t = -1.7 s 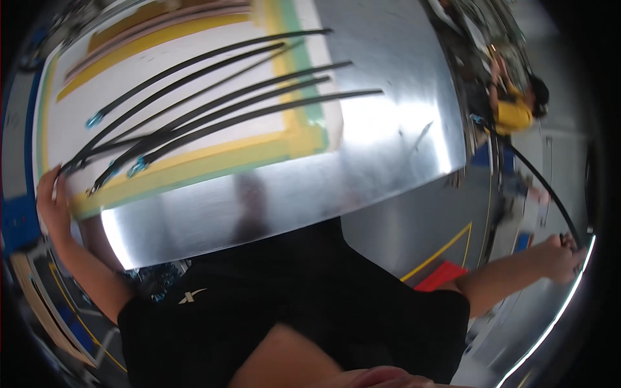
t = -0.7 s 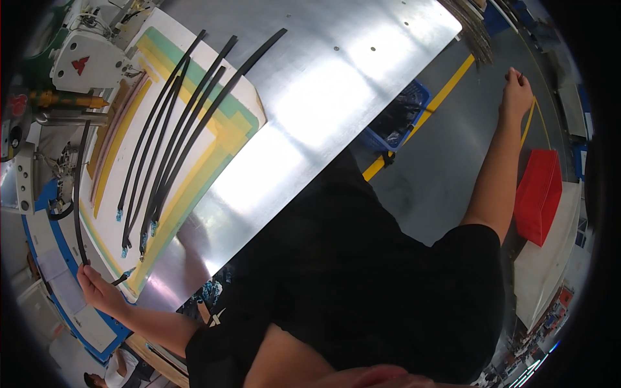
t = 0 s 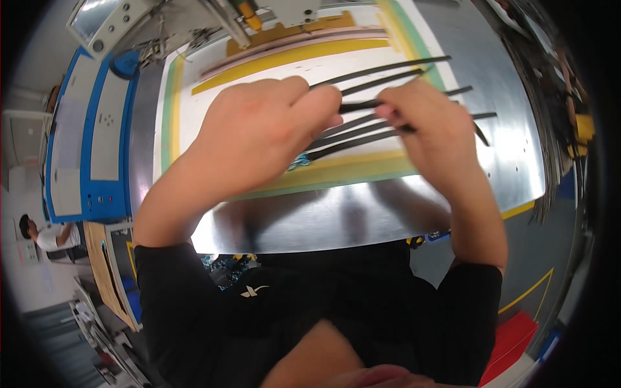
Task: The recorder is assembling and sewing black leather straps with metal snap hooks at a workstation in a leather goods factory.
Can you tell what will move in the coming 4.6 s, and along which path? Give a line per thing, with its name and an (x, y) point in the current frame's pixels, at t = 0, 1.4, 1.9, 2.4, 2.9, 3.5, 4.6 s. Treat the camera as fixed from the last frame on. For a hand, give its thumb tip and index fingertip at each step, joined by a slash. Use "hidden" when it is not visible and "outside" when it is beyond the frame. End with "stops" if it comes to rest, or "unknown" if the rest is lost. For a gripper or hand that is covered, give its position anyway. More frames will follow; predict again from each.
black strap with blue snap hook: (364, 105) (320, 61) (343, 43) (333, 39) (331, 38) (334, 37) (325, 44)
small black thread snips: (408, 128) (353, 62) (307, 56) (315, 49) (315, 52) (307, 54) hidden
left hand: (315, 119)/(312, 103) (273, 68)/(277, 68) (276, 58)/(282, 58) (275, 72)/(267, 57) (275, 71)/(275, 57) (274, 72)/(278, 59) (266, 74)/(269, 58)
right hand: (397, 111)/(388, 95) (350, 62)/(349, 54) (304, 65)/(300, 53) (312, 52)/(298, 50) (316, 50)/(293, 51) (309, 49)/(289, 52) (381, 38)/(398, 28)

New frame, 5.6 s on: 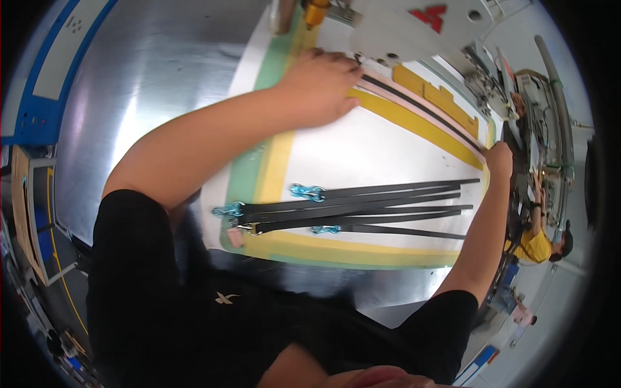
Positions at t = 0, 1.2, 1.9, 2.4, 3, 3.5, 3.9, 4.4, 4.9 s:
black strap with blue snap hook: (427, 108) (415, 110) (416, 109) (414, 105) (416, 112) (422, 110) (424, 112) (419, 107) (404, 99)
small black thread snips: hidden (356, 99) (354, 100) (361, 101) (361, 97) (382, 101) (370, 97) (394, 105) (386, 103)
left hand: (353, 100)/(356, 68) (319, 101)/(324, 66) (319, 101)/(321, 65) (322, 102)/(323, 68) (327, 104)/(322, 74) (331, 98)/(324, 73) (329, 94)/(331, 72) (327, 91)/(325, 67) (344, 103)/(335, 79)
right hand: (479, 144)/(491, 151) (352, 90)/(355, 87) (348, 91)/(353, 86) (351, 91)/(355, 86) (351, 91)/(356, 86) (373, 97)/(372, 84) (368, 96)/(366, 87) (394, 107)/(389, 90) (388, 106)/(378, 85)

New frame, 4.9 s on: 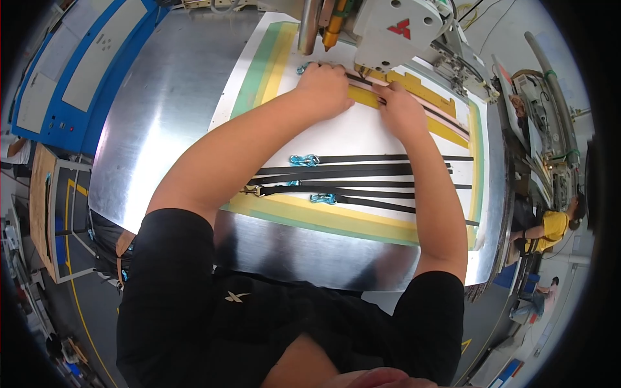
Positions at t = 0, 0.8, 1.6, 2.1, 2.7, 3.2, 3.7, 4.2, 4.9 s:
black strap with blue snap hook: (396, 95) (384, 88) (381, 85) (374, 82) (364, 79) (366, 79) (359, 76) (363, 76) (366, 79)
small black thread snips: (382, 101) (394, 105) (415, 114) (427, 120) (430, 120) (434, 123) stops
left hand: (349, 102)/(342, 86) (359, 109)/(351, 81) (386, 123)/(375, 93) (393, 120)/(384, 93) (402, 126)/(395, 98) (404, 122)/(400, 99) (411, 124)/(408, 102) (418, 130)/(414, 100) (426, 135)/(419, 107)
right hand: (384, 102)/(375, 88) (394, 104)/(390, 94) (411, 110)/(408, 100) (425, 117)/(421, 108) (429, 120)/(426, 110) (433, 120)/(429, 112) (438, 123)/(434, 114) (439, 122)/(434, 116) (438, 128)/(431, 113)

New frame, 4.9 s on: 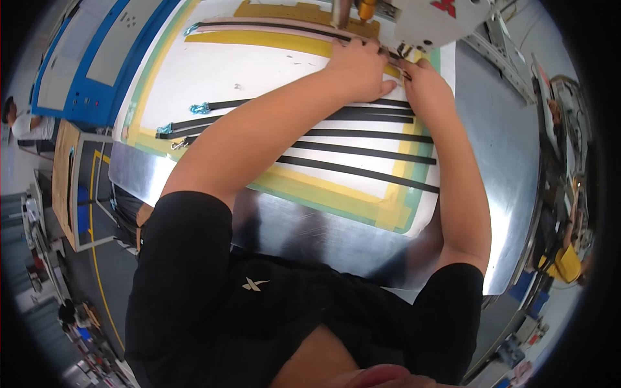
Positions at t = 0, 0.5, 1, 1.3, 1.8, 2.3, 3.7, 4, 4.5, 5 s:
black strap with blue snap hook: (309, 31) (307, 29) (339, 37) (338, 38) (338, 36) (352, 40) (417, 71) stops
small black thread snips: (407, 77) (414, 74) (443, 78) (440, 76) (448, 77) (431, 129) (383, 63) (386, 65) (380, 63) (372, 68)
left hand: (390, 85)/(381, 55) (277, 41)/(266, 26) (247, 42)/(240, 22) (251, 46)/(241, 23) (249, 41)/(238, 23) (277, 43)/(259, 22) (348, 76)/(349, 46) (334, 67)/(338, 45) stops
right hand: (409, 78)/(401, 62) (418, 76)/(407, 64) (438, 82)/(439, 65) (433, 79)/(436, 67) (445, 85)/(444, 69) (415, 135)/(417, 104) (379, 62)/(384, 58) (380, 63)/(386, 59) (377, 62)/(379, 55) (371, 64)/(364, 53)

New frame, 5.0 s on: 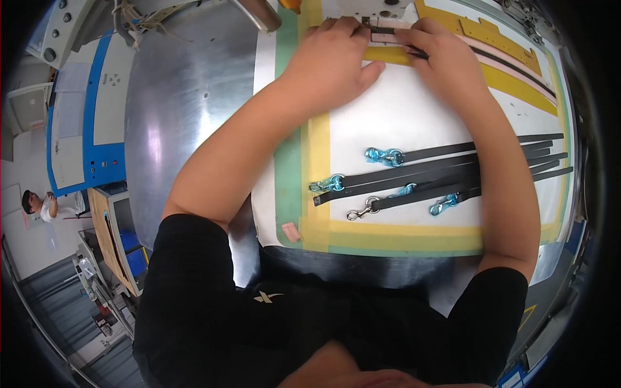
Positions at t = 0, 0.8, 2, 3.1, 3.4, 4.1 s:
black strap with blue snap hook: (468, 48) (459, 46) (474, 53) (483, 53) (460, 43) (449, 37)
small black thread snips: (417, 53) (423, 56) (427, 48) (470, 56) (452, 53) hidden
left hand: (376, 64)/(364, 33) (381, 65)/(368, 29) (385, 65)/(368, 34) (411, 69)/(389, 35) (408, 71)/(389, 30) (418, 79)/(394, 26)
right hand: (415, 49)/(401, 35) (416, 51)/(400, 33) (435, 52)/(412, 36) (481, 63)/(462, 46) (466, 59)/(449, 43) (476, 66)/(457, 42)

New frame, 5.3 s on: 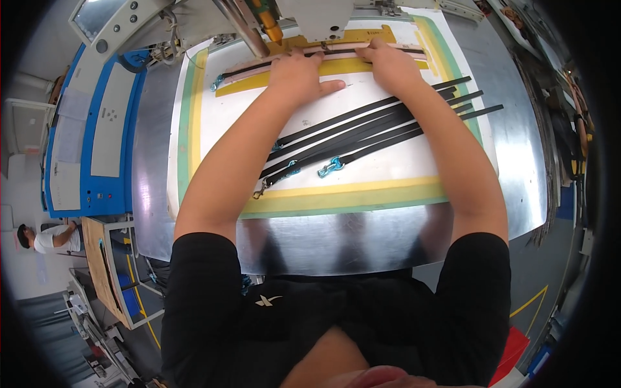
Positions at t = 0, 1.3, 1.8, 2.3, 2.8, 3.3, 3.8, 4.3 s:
black strap with blue snap hook: (320, 53) (304, 55) (302, 56) (298, 55) (288, 58) (268, 63) (261, 64) (247, 137)
small black thread snips: hidden (414, 59) (410, 60) (405, 63) (402, 71) (392, 72) (392, 74) (403, 76)
left hand: (341, 87)/(315, 57) (369, 78)/(346, 54) (376, 80)/(356, 55) (382, 81)/(360, 53) (378, 81)/(363, 50) (196, 87)/(183, 89) (166, 80)/(165, 98) (157, 210)/(166, 227)
right hand: (377, 60)/(361, 51) (420, 60)/(403, 50) (410, 59)/(398, 49) (404, 64)/(394, 51) (403, 71)/(389, 59) (399, 72)/(388, 61) (399, 78)/(388, 64) (404, 82)/(400, 66)

